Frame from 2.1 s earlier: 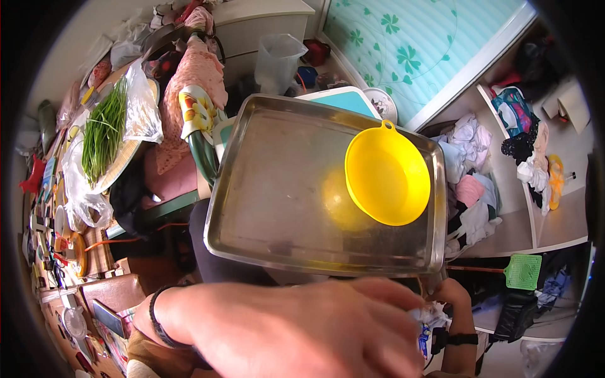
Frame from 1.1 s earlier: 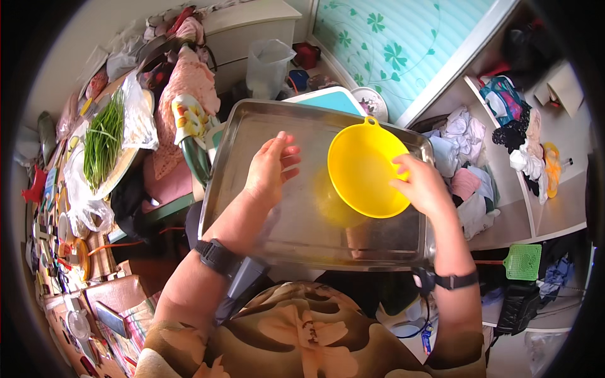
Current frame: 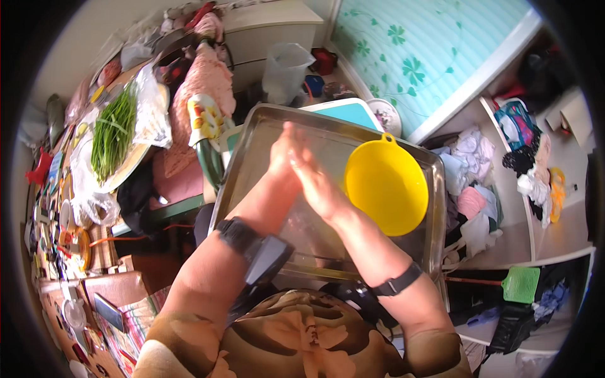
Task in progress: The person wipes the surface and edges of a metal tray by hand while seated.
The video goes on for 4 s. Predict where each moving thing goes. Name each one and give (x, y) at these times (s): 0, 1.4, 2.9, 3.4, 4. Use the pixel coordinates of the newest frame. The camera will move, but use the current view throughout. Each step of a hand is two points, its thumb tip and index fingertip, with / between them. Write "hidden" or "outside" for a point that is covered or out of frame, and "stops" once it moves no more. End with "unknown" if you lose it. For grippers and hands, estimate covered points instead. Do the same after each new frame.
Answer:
left hand: (287, 123)/(295, 126) (296, 111)/(309, 119) (281, 122)/(289, 136) (293, 147)/(308, 153) (294, 134)/(319, 134)
right hand: (292, 155)/(293, 131) (297, 124)/(280, 128) (324, 153)/(299, 152) (379, 193)/(383, 178) (290, 141)/(299, 146)

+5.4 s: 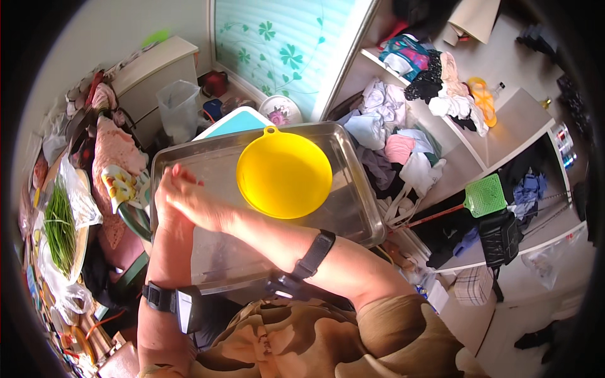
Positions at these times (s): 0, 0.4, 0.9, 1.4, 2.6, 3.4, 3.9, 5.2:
yellow plastic bowl: (284, 175) (284, 175) (290, 172) (330, 168) (469, 133) (484, 134) (482, 126) (357, 147)
rectangular metal tray: (265, 206) (265, 206) (265, 206) (265, 206) (263, 207) (266, 210) (258, 210) (241, 219)
left hand: (159, 166)/(174, 167) (160, 176)/(168, 187) (213, 191)/(199, 177) (212, 226)/(197, 202) (193, 228)/(182, 209) (177, 233)/(165, 214) (171, 234)/(161, 217) (252, 186)/(261, 179)
right hand: (160, 200)/(163, 189) (242, 208)/(233, 188) (304, 213)/(304, 211) (342, 211)/(341, 210) (470, 159)/(472, 146) (490, 147)/(493, 136) (489, 137)/(493, 127) (378, 197)/(380, 188)

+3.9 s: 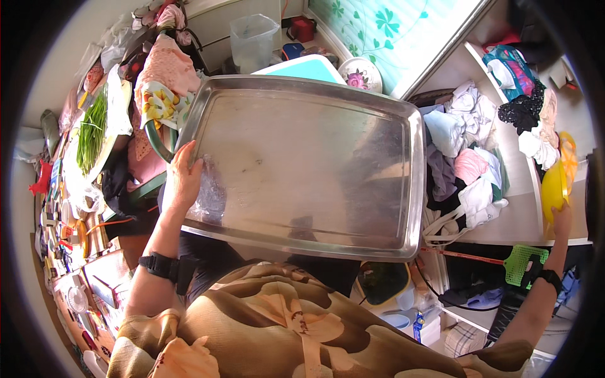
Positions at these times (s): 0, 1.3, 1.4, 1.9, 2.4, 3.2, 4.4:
yellow plastic bowl: (556, 190) (426, 146) (379, 138) (274, 141) (247, 137) (190, 128) (217, 153)
rectangular metal tray: (301, 167) (274, 170) stops
left hand: (198, 162)/(193, 142) (280, 141)/(306, 136) (279, 142)/(305, 136) (240, 159)/(261, 135) (209, 157)/(236, 135) (158, 157)/(179, 134) (182, 168)/(209, 146)
right hand: (558, 207)/(565, 198) (427, 215)/(434, 207) (389, 210)/(390, 204) (279, 173)/(280, 146) (300, 64)/(300, 77) (367, 97)/(360, 81) (242, 130)/(255, 127)

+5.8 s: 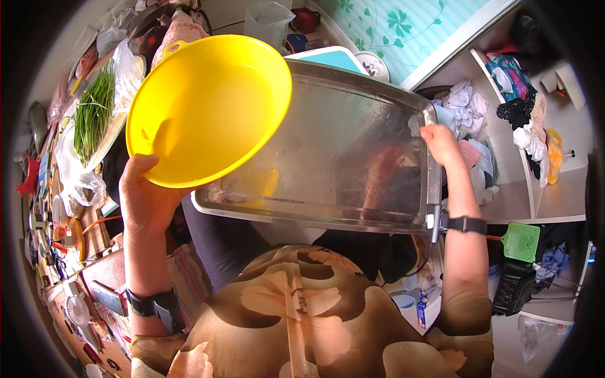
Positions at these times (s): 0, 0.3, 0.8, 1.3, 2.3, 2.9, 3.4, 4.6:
yellow plastic bowl: (209, 112) (210, 109) (207, 113) (230, 128) (205, 104) (321, 98) (357, 119) (334, 120)
left hand: (148, 152)/(172, 126) (151, 151)/(177, 121) (151, 156)/(175, 123) (193, 155)/(215, 126) (148, 138)/(176, 108) (259, 113)/(283, 95) (298, 135)/(313, 117) (278, 141)/(295, 124)
right hand: (422, 125)/(417, 123) (367, 126)/(347, 121) (338, 96)/(331, 89) (270, 107)/(271, 105) (335, 170)/(330, 178) (444, 143)/(441, 126) (454, 126)/(451, 116) (439, 148)/(435, 134)

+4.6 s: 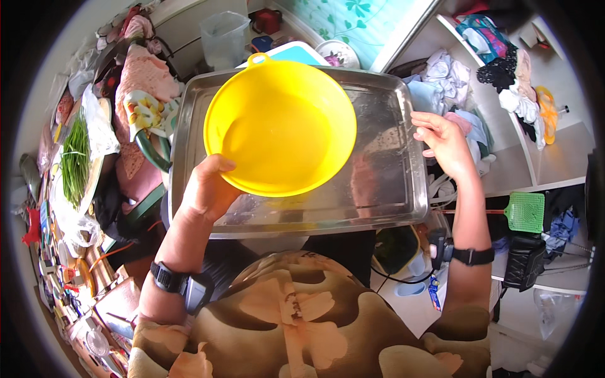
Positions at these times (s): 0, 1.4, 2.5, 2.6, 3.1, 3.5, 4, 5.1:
yellow plastic bowl: (280, 128) (546, 149) (540, 138) (541, 144) stops
rectangular metal tray: (302, 156) (304, 149) (299, 154) (298, 155) (295, 148) (298, 150) (294, 148) (279, 150)
left hand: (232, 160)/(253, 136) (214, 149)/(214, 138) (188, 179)/(183, 164) (194, 185)/(190, 165) (205, 191)/(202, 172) (209, 192)/(207, 172) (187, 193)/(195, 160) (192, 200)/(194, 159)
right hand: (418, 130)/(412, 115) (535, 169)/(543, 160) (538, 152)/(551, 144) (497, 142)/(506, 129) (274, 152)/(284, 124) (370, 139)/(380, 112) (259, 148)/(251, 116) (246, 111)/(238, 88)

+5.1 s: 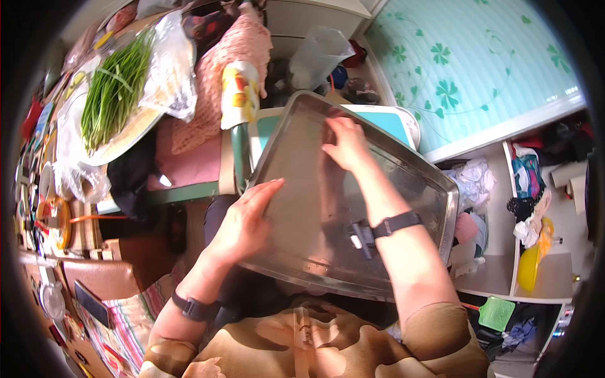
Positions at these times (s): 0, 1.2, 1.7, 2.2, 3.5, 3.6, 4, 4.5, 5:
rectangular metal tray: (340, 200) (342, 198) (355, 203) (348, 204) (359, 212) (355, 211) (352, 209) (339, 204) (339, 204)
left hand: (254, 221)/(281, 183) (249, 221)/(274, 186) (250, 220)/(275, 187) (245, 221)/(267, 186) (258, 231)/(278, 203) (257, 232)/(276, 204) (270, 234)/(284, 215) outside/(466, 363) (355, 286)/(365, 242)
right hand: (326, 148)/(329, 120) (351, 169)/(362, 142) (331, 190)/(331, 156) (418, 212)/(432, 193) (372, 191)/(379, 175) (362, 209)/(368, 194) (394, 246)/(396, 245) (385, 246)/(385, 248) (345, 190)/(343, 162)

